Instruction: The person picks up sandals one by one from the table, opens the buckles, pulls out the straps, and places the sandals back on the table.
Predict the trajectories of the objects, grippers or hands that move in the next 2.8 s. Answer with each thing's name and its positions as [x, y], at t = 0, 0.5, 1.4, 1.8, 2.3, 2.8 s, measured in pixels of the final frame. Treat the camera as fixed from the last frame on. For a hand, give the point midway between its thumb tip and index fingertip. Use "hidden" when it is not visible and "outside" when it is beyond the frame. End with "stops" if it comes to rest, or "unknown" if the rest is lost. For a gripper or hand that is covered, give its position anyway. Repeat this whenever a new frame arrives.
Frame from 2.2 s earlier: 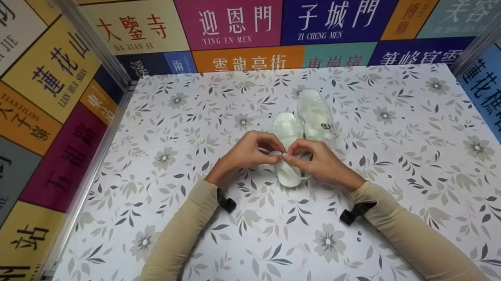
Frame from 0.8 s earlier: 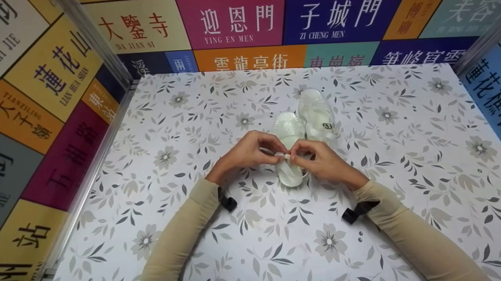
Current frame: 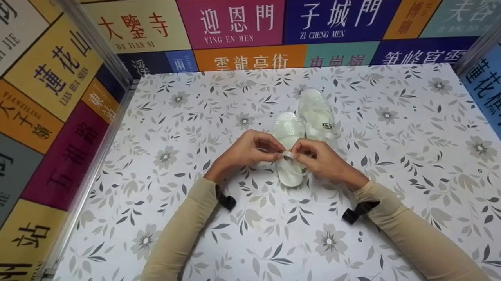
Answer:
pale green jelly sandal with buckle strap: [290, 148] [290, 147] [290, 149] [289, 149] [289, 149] [285, 128]
left hand: [287, 151] [287, 150] [286, 144] [280, 141] [285, 140] [280, 123]
right hand: [298, 154] [300, 151] [314, 132] [304, 145] [298, 149] [289, 131]

